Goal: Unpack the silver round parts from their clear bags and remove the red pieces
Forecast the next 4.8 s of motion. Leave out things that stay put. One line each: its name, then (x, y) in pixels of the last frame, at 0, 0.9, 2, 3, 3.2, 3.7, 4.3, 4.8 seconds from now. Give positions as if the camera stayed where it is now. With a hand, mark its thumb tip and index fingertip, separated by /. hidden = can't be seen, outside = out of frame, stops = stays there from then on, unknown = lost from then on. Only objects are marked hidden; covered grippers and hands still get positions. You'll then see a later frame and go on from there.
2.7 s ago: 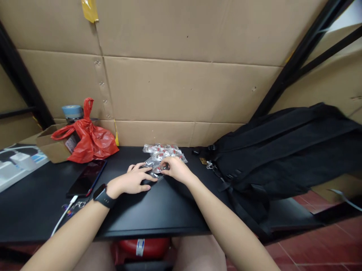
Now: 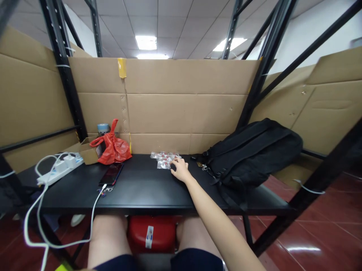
silver round part with red piece: (163, 164) (163, 164) (163, 164) (163, 164) (163, 164) (164, 166) (165, 168) (167, 176)
right hand: (172, 170)/(170, 165) (176, 169)/(174, 163) (175, 168)/(174, 165) (178, 161)/(176, 158) (174, 164)/(171, 159) (164, 162)/(165, 165) (167, 155)/(169, 159) (166, 158)/(167, 155)

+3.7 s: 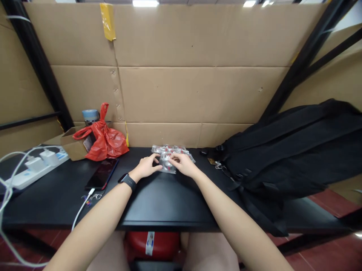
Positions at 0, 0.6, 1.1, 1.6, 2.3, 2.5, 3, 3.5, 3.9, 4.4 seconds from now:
clear plastic bag: (167, 163) (169, 163) (164, 157) (165, 154) (156, 146) (142, 145) (142, 149) (140, 149) (140, 149) hidden
clear plastic bag: hidden hidden hidden hidden hidden (183, 157) (182, 160) (182, 162) (177, 155) (154, 142)
silver round part with red piece: (167, 165) (169, 170) (172, 183) stops
silver round part with red piece: hidden hidden hidden hidden hidden hidden (182, 162) (178, 173) stops
left hand: (162, 167)/(161, 157) (166, 175)/(168, 163) (163, 155)/(164, 158) (161, 153)/(161, 153) (154, 153)/(155, 155) (143, 150)/(144, 150) (146, 155)/(146, 150) (153, 159)/(153, 155) (162, 165)/(169, 151) (155, 152)/(158, 153)
right hand: (167, 161)/(169, 163) (172, 152)/(173, 156) (170, 156)/(171, 151) (170, 156)/(172, 152) (173, 155)/(171, 148) (184, 159)/(181, 153) (184, 155)/(185, 158) (183, 150)/(185, 155) (185, 145)/(184, 149) (175, 152)/(174, 151)

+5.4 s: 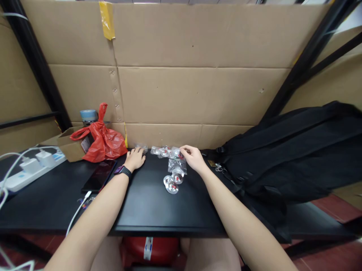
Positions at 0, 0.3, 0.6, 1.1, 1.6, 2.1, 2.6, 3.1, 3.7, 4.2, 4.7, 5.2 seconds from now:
clear plastic bag: (177, 162) (178, 164) (178, 158) (174, 156) (152, 144) (141, 146) (142, 146) (143, 145) (141, 150) stops
clear plastic bag: hidden hidden hidden hidden hidden hidden hidden (176, 154) (170, 158) (176, 168) (171, 157) (172, 153)
silver round part with red piece: (178, 156) (179, 166) (178, 173) stops
silver round part with red piece: hidden hidden hidden hidden hidden hidden hidden (176, 154) (170, 158) (175, 164) (164, 170) (164, 170)
left hand: (145, 156)/(145, 150) (144, 156)/(145, 151) (143, 157)/(146, 151) (170, 178)/(177, 161) (153, 153)/(155, 153) (148, 153)/(146, 151) (148, 154)/(146, 152) (147, 155)/(146, 149) (164, 154)/(165, 154) (173, 175)/(173, 168) (167, 155)/(168, 161) (172, 166)/(174, 157)
right hand: (181, 150)/(178, 153) (180, 155)/(178, 158) (183, 147)/(182, 151) (178, 149)/(178, 148) (178, 150)/(177, 149) (182, 159)/(180, 153) (178, 159)/(173, 152) (176, 152)/(175, 153) (171, 160)/(173, 155) (175, 154)/(179, 158) stops

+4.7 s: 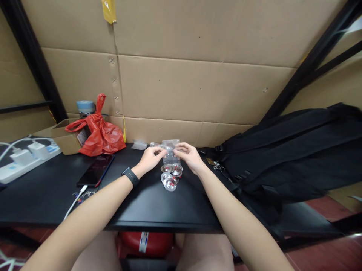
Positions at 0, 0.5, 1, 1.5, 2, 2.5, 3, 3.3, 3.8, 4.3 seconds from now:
clear plastic bag: (171, 153) (171, 149) (141, 145) (140, 140) (140, 142) (140, 142) (140, 142) hidden hidden hidden
clear plastic bag: hidden hidden hidden hidden (166, 150) (171, 151) (169, 148) (166, 150) (163, 148) (140, 141)
silver round part with red piece: hidden hidden hidden hidden hidden (173, 149) (165, 169) stops
left hand: (167, 151)/(167, 157) (171, 162)/(173, 153) (139, 147)/(142, 146) (144, 150)/(143, 148) (143, 151)/(142, 145) (143, 154)/(144, 146) (143, 154)/(144, 146) (153, 149)/(153, 144) (159, 155)/(161, 156) (146, 146)/(145, 147)
right hand: (174, 152)/(176, 148) (174, 151)/(177, 148) (180, 146)/(182, 146) (170, 155)/(165, 150) (170, 152)/(166, 151) (174, 148)/(177, 147) (175, 142)/(177, 144) (173, 142)/(175, 144) (171, 143)/(171, 146) (181, 153)/(180, 150)

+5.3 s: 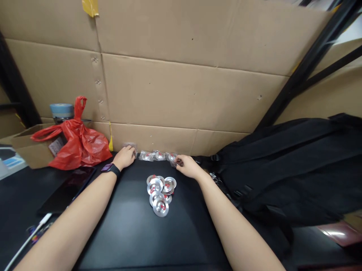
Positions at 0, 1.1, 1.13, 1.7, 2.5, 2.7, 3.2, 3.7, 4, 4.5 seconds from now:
clear plastic bag: (174, 160) (172, 174) (172, 177) (173, 163) (129, 149) (127, 151) (127, 144) (129, 141) (130, 141) (132, 142)
silver round part with red piece: (175, 160) (173, 168) (173, 170) (170, 183) stops
right hand: (179, 167)/(176, 165) (171, 160)/(175, 168) (170, 161)/(175, 170) (178, 150)/(176, 156) (170, 154)/(167, 158) (170, 155)/(169, 161) (154, 160)/(151, 157) (146, 160)/(144, 158) (148, 158)/(150, 159) (152, 157)/(152, 156)

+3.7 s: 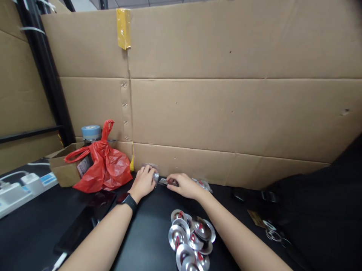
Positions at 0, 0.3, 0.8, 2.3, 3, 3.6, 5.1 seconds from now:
clear plastic bag: (153, 172) (155, 174) (157, 175) (154, 182) (154, 182) (154, 182) hidden
clear plastic bag: (166, 181) (169, 184) (173, 184) (192, 188) (174, 181) (177, 197) (154, 175)
silver round part with red piece: (171, 181) (173, 183) (177, 183) (187, 223) stops
silver round part with red piece: hidden hidden hidden hidden hidden (186, 184) (184, 207)
left hand: (152, 180)/(157, 173) (153, 180)/(157, 172) (155, 181)/(155, 174) (153, 177)/(154, 178) (175, 204)/(181, 192) (173, 198)/(173, 199) (156, 188)/(157, 180)
right hand: (168, 187)/(167, 184) (171, 185)/(174, 186) (175, 184)/(176, 183) (189, 175)/(192, 174) (174, 171)/(178, 171) (179, 191)/(178, 184) (192, 178)/(191, 179)

